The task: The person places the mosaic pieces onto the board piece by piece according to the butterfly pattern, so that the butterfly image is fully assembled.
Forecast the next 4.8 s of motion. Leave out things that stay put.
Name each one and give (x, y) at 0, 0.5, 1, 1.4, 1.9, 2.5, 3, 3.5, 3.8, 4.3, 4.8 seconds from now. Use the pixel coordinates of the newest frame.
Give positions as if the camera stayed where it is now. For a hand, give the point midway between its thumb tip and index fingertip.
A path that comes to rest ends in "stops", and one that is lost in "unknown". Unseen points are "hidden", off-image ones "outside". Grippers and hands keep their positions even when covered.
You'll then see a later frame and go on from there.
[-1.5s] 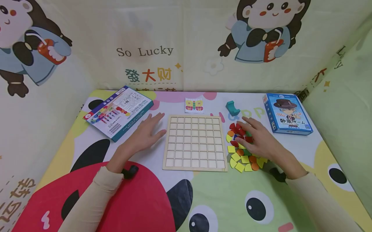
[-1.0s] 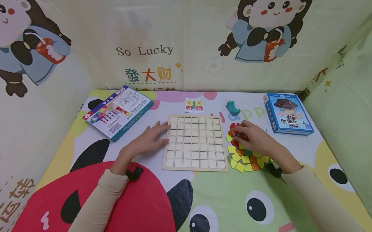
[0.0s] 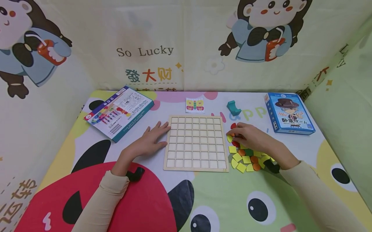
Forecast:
yellow quarter-circle tile: (230, 139) (229, 138) (229, 138) (228, 137) (219, 134) (201, 131) (183, 128) (174, 126) stops
right hand: (231, 140) (231, 141) (232, 141) (231, 140) (222, 137) (203, 134) (185, 130) (176, 127) (175, 127) (175, 127) (187, 128)

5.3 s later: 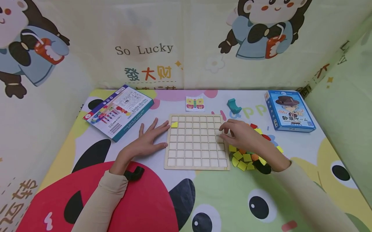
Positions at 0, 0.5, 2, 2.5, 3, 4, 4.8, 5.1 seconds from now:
yellow square tile: (232, 148) (232, 148) (231, 145) (215, 134) (196, 127) (181, 124) stops
right hand: (221, 136) (231, 152) (231, 150) (216, 138) (195, 129) (180, 126) stops

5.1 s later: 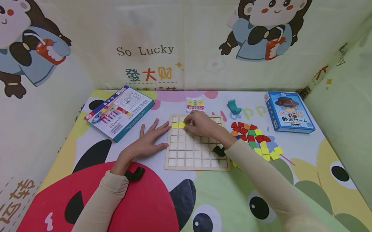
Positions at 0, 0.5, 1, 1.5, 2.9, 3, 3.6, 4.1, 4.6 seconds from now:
yellow quarter-circle tile: (235, 162) (235, 162) (235, 162) (235, 162) (234, 164) (234, 165) (234, 165) (236, 163) (226, 147)
right hand: (184, 127) (211, 125) (232, 142) (235, 163) (235, 170) (235, 170) (234, 170) (234, 168) (226, 152)

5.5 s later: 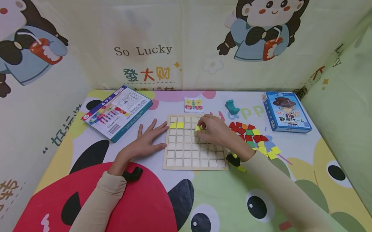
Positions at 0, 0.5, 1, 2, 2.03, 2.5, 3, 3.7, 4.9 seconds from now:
yellow quarter-circle tile: (198, 128) (189, 125) stops
orange round tile: (245, 126) (245, 126) (245, 126) (245, 126) (245, 126) (245, 126) (245, 126) (245, 124) (237, 121)
right hand: (197, 131) (189, 127) (186, 127) (207, 126) (209, 126) (234, 126) (244, 128) (244, 126) (234, 124)

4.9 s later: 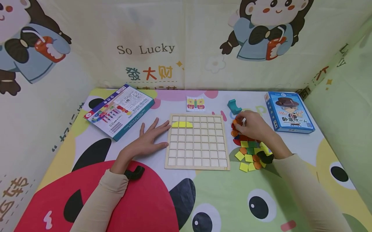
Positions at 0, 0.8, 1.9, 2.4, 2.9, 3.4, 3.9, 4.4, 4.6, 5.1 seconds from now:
orange round tile: (239, 121) (206, 125) (198, 124) stops
right hand: (236, 124) (205, 128) (195, 128) (202, 125) (229, 127) (248, 142) (253, 168) (254, 172) stops

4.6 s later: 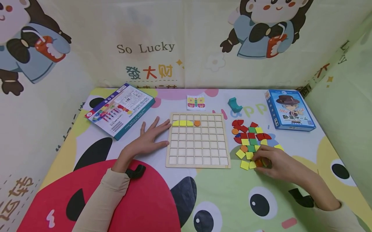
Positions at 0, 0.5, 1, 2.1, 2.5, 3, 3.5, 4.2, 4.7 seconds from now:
yellow quarter-circle tile: (252, 165) (252, 165) (252, 166) (250, 159) (231, 136) (214, 125) (206, 123) stops
right hand: (255, 170) (256, 170) (255, 171) (254, 164) (234, 140) (218, 127) (208, 125) (207, 125) (215, 125)

